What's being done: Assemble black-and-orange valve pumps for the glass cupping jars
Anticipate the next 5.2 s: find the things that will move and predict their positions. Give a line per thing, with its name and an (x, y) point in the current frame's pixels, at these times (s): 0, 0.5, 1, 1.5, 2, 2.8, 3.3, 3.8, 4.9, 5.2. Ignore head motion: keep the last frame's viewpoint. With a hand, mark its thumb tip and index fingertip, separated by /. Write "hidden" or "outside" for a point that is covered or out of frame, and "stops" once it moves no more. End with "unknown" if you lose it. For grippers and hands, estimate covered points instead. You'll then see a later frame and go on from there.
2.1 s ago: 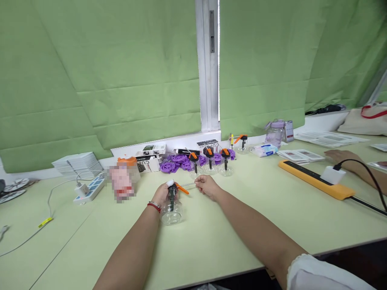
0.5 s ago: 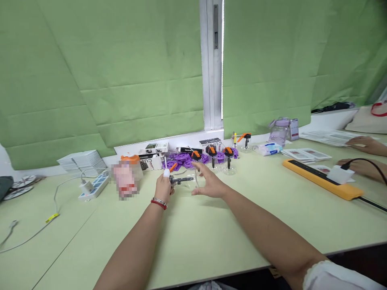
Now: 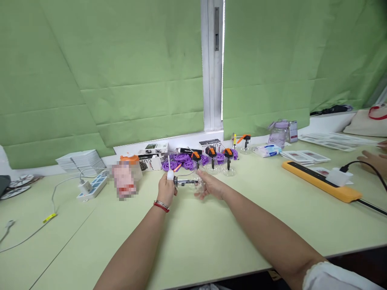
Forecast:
clear glass jar: (193, 183) (193, 183) (190, 183) (191, 184) (189, 185) (201, 173) (228, 181) (226, 180) (227, 178) (245, 174)
black pump head with metal nozzle: (175, 182) (174, 182) (171, 184) (172, 183) (171, 184) (162, 184) (170, 190) (173, 190) (177, 188) (176, 191)
orange trigger lever: (177, 168) (176, 169) (174, 171) (175, 170) (174, 171) (164, 172) (178, 180) (180, 179) (180, 204) (181, 206)
black pump tube: (190, 182) (189, 183) (182, 182) (187, 184) (187, 184) (176, 178) (183, 197) (188, 195) (195, 190) (193, 191)
left hand: (171, 170)/(173, 178) (172, 171)/(174, 178) (170, 172)/(173, 181) (170, 171)/(172, 179) (170, 173)/(171, 181) (160, 173)/(164, 178) (174, 181)/(171, 185) (176, 180)/(176, 186) (186, 186)/(182, 187) (185, 188)/(180, 192)
right hand: (196, 174)/(194, 169) (193, 181)/(193, 173) (196, 184)/(182, 183) (193, 183)/(192, 173) (195, 198)/(189, 175) (209, 182)/(201, 165) (224, 193)/(229, 173) (224, 191)/(232, 170) (208, 186)/(206, 185) (225, 183)/(226, 182)

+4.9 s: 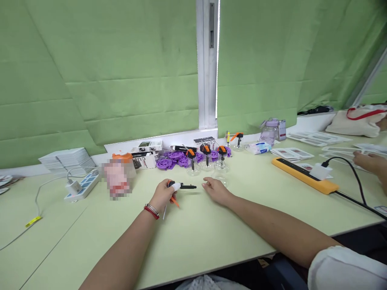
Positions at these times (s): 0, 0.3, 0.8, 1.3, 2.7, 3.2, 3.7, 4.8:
clear glass jar: (221, 175) (238, 170) (247, 169) stops
black pump head with metal nozzle: (172, 186) (171, 189) (176, 194) (181, 190) (179, 188) stops
orange trigger lever: (175, 201) (176, 203) (179, 206) (187, 204) (185, 201) stops
left hand: (181, 184)/(177, 185) (180, 185)/(175, 190) (181, 183)/(180, 191) (190, 188)/(187, 189) (186, 187)/(181, 184) stops
right hand: (203, 183)/(201, 182) (219, 180)/(220, 179) (193, 200)/(190, 188) (195, 193)/(190, 192) (192, 189)/(189, 186) stops

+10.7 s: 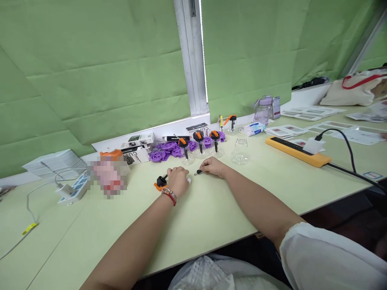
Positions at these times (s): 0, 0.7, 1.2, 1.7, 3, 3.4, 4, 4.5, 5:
black pump head with metal nozzle: (161, 181) (161, 181) (161, 181) (161, 181) (161, 181) (162, 181) (170, 182) (178, 187) (163, 177)
orange trigger lever: (158, 187) (158, 187) (158, 187) (158, 187) (158, 187) (166, 187) (173, 181) (180, 183) (169, 189)
left hand: (189, 179)/(190, 176) (190, 173)/(192, 175) (189, 171)/(196, 171) (192, 170)/(198, 172) (196, 167)/(199, 169) (162, 171)/(155, 177) (168, 188)/(171, 174) (176, 192)/(185, 186) (162, 183)/(168, 175)
right hand: (200, 170)/(200, 170) (203, 171)/(200, 171) (201, 174)/(197, 171) (201, 174)/(197, 171) (201, 168)/(201, 169) (202, 167)/(202, 169) (192, 170)/(188, 169) (185, 180)/(181, 184) (186, 177)/(187, 179)

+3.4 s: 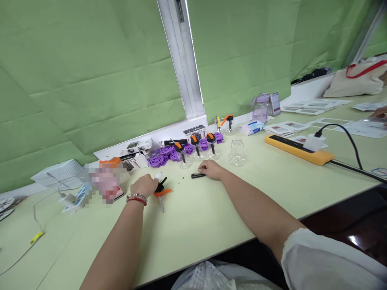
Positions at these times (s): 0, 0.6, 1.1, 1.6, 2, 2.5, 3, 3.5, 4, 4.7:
black pump head with metal nozzle: (159, 187) (166, 188) (172, 194) (156, 184) (154, 185) (153, 186) (146, 175) (146, 195) (143, 197) (143, 197)
orange trigger lever: (163, 193) (170, 186) (175, 189) (165, 195) (158, 199) (159, 200) (150, 200) (148, 202) (147, 202) hidden
thin metal spring: hidden hidden hidden (176, 182) (171, 187) stops
left hand: (159, 177)/(153, 183) (165, 194)/(168, 179) (171, 198)/(181, 191) (158, 189)/(164, 181) (161, 189)/(160, 178) (164, 189)/(163, 182) (149, 188)/(149, 188) (145, 190)/(147, 189) (145, 185)/(145, 183) (154, 178)/(155, 170)
right hand: (199, 171)/(199, 173) (188, 175)/(185, 174) (181, 186)/(178, 189) (183, 182)/(184, 184) (174, 191)/(178, 191) (166, 190)/(170, 189) (162, 171)/(159, 170) (164, 194)/(162, 193) (176, 156)/(175, 142) (172, 152)/(174, 144)

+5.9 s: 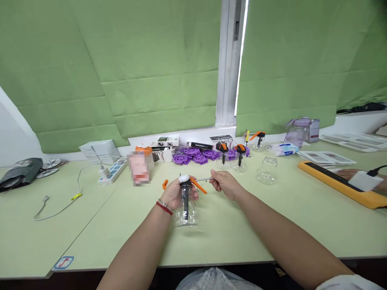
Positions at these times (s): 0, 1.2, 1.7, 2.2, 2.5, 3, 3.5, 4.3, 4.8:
clear glass jar: (186, 212) (185, 210) (184, 203) (193, 187) (198, 184) (199, 186) (201, 188) (213, 176) (249, 175)
black-and-orange pump: (186, 184) (184, 184) (177, 179) (173, 175) (180, 181) (179, 182) (179, 183) (174, 179) (177, 178)
left hand: (189, 177)/(195, 179) (186, 176)/(190, 179) (178, 172)/(183, 172) (169, 168)/(173, 169) (179, 171)/(179, 180) (179, 171)/(179, 180) (181, 171)/(181, 181) (171, 167)/(172, 176) (174, 169)/(177, 176)
right hand: (210, 170)/(211, 182) (208, 177)/(210, 176) (211, 184)/(208, 187) (203, 174)/(195, 182) (200, 176)/(200, 175) (204, 177)/(199, 172) (198, 197)/(195, 177) (222, 184)/(215, 176) (244, 181)/(255, 169)

